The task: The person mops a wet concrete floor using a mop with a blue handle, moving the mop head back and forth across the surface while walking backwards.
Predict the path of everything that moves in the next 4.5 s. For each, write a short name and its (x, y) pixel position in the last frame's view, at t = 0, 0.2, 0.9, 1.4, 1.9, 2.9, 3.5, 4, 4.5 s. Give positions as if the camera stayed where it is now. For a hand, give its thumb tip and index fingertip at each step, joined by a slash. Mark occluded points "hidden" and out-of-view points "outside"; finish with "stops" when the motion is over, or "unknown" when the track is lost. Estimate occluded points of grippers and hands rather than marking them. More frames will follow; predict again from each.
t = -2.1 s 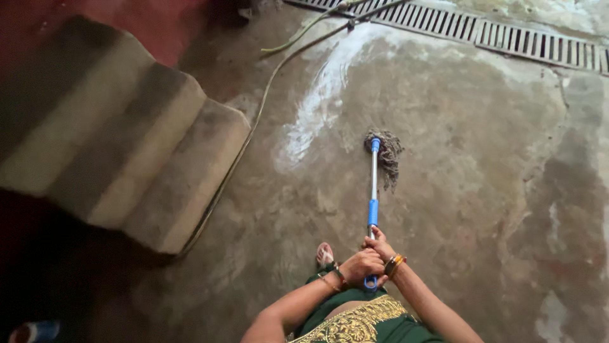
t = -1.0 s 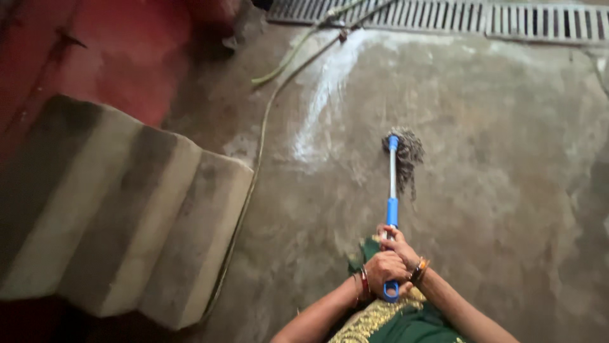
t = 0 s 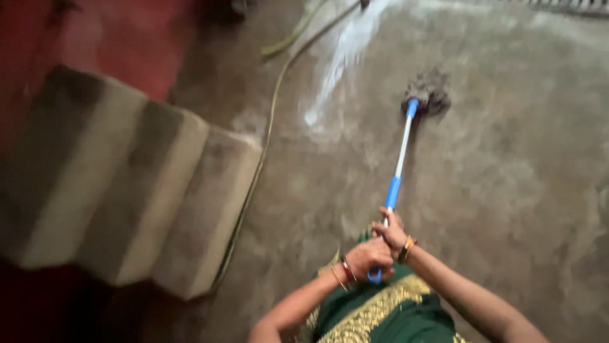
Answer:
string mop with blue and silver handle: (398, 175) (376, 179) (401, 114) (372, 165) (370, 161) (353, 169) (362, 132) (362, 87) (354, 60)
left hand: (390, 272)/(381, 267) (366, 281)/(352, 277) (398, 190)/(399, 187) (360, 255)/(348, 255) (365, 248)/(357, 245) (354, 257)/(344, 255) (355, 212)/(357, 206) (348, 147)/(338, 147) (351, 125)/(346, 121)
right hand: (372, 223)/(379, 208) (352, 231)/(361, 216) (382, 158)/(387, 144) (351, 204)/(350, 198) (362, 200)/(365, 192) (358, 195)/(368, 187) (349, 169)/(362, 153) (342, 130)/(351, 118) (373, 113)/(377, 109)

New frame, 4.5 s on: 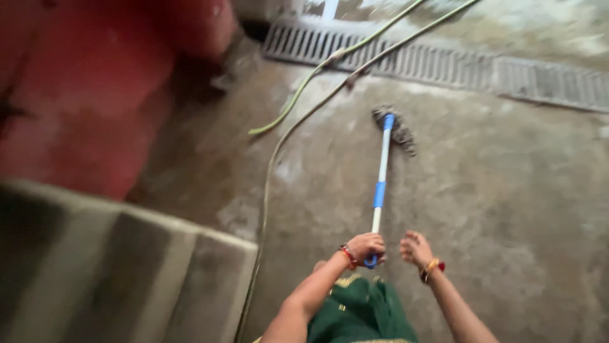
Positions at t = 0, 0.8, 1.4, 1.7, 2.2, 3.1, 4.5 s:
string mop with blue and silver handle: (382, 182) (387, 263) outside (386, 341) (412, 283) outside outside
left hand: (384, 259)/(378, 255) outside outside outside outside outside outside
right hand: (401, 235)/(403, 226) (385, 309)/(385, 285) outside outside (406, 335)/(404, 325) outside outside

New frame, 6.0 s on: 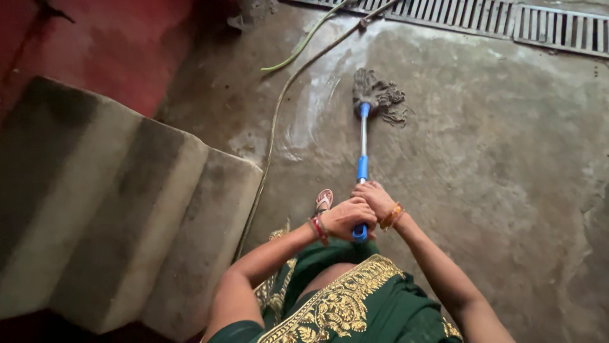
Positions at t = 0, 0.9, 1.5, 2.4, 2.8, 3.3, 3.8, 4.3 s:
string mop with blue and silver handle: (364, 156) (375, 149) (360, 164) (358, 155) (357, 145) (343, 197) (364, 175) (379, 201)
left hand: (370, 241)/(367, 233) (379, 220)/(379, 214) (390, 242)/(387, 231) (357, 234)/(356, 228) (383, 222)/(378, 210) (383, 319)/(374, 299) (355, 250)/(350, 245) (405, 311)/(419, 306)
right hand: (360, 209)/(353, 201) (366, 200)/(365, 192) (363, 218)/(363, 205) (348, 205)/(352, 203) (359, 191)/(360, 187) (335, 236)/(349, 240) (346, 219)/(349, 216) (370, 246)/(384, 249)

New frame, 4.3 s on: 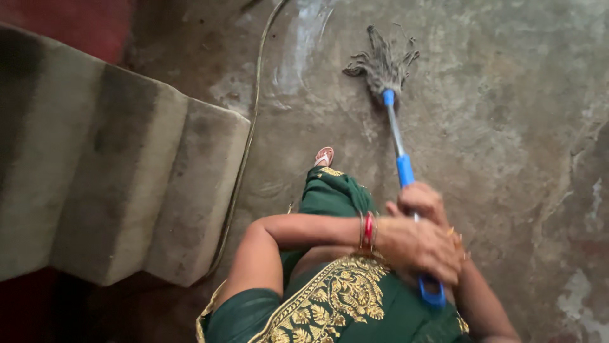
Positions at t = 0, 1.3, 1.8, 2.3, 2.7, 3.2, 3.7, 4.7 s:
string mop with blue and silver handle: (402, 155) (450, 97) (386, 165) (373, 170) (372, 204) (365, 193) (373, 162) (378, 122)
left hand: (431, 276)/(447, 273) (511, 174)/(494, 160) (418, 274)/(400, 256) (378, 267)/(367, 262) (375, 327)/(359, 312) (363, 291)/(349, 286) (362, 258)/(357, 247) (373, 203)/(365, 200)
right hand: (388, 205)/(404, 208) (490, 141)/(477, 118) (366, 209)/(373, 200) (352, 204)/(360, 207) (350, 241)/(359, 247) (341, 222)/(350, 226) (359, 205)/(357, 199) (363, 170)/(362, 165)

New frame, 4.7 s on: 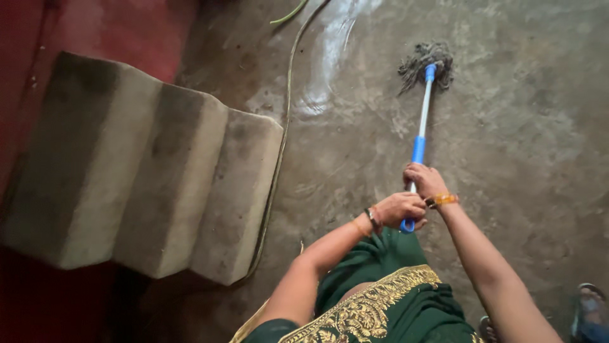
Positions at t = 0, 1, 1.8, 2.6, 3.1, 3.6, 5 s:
string mop with blue and silver handle: (421, 136) (410, 194) (425, 195) (417, 270) (467, 172) (486, 156) (492, 89)
left hand: (423, 221)/(414, 218) (422, 323)/(409, 308) (410, 295)/(413, 294) outside (457, 276)/(460, 271) (497, 270)/(479, 258) (501, 195)/(488, 188)
right hand: (408, 186)/(407, 181) (387, 243)/(396, 243) (404, 253)/(405, 240) (385, 311)/(396, 309) (450, 224)/(449, 220) (455, 205)/(455, 202) (470, 151)/(472, 144)

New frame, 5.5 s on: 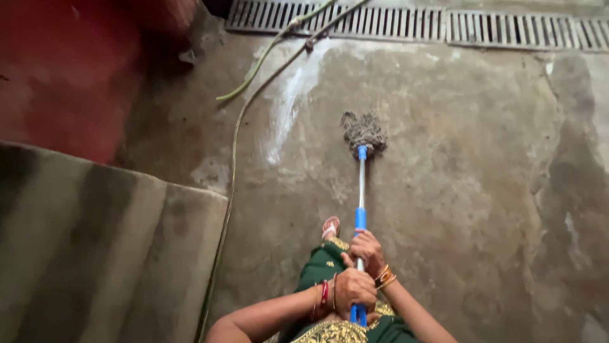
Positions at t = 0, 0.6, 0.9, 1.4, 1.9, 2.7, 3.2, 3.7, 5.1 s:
string mop with blue and silver handle: (362, 208) (374, 183) (377, 175) (372, 211) (378, 182) (375, 189) (362, 194) (383, 172) (386, 178)
left hand: (374, 317)/(362, 310) (377, 274)/(377, 270) (397, 256)/(388, 251) (380, 319)/(386, 308) (385, 266)/(376, 261) (388, 285)/(383, 275) (370, 273)/(357, 271) (388, 254)/(385, 248) (392, 258)/(389, 248)
right hand: (344, 252)/(355, 256) (368, 230)/(366, 230) (375, 222)/(377, 217) (356, 259)/(367, 259) (368, 231)/(369, 227) (370, 234)/(372, 231) (344, 244)/(355, 241) (372, 226)/(372, 222) (374, 223)/(371, 216)

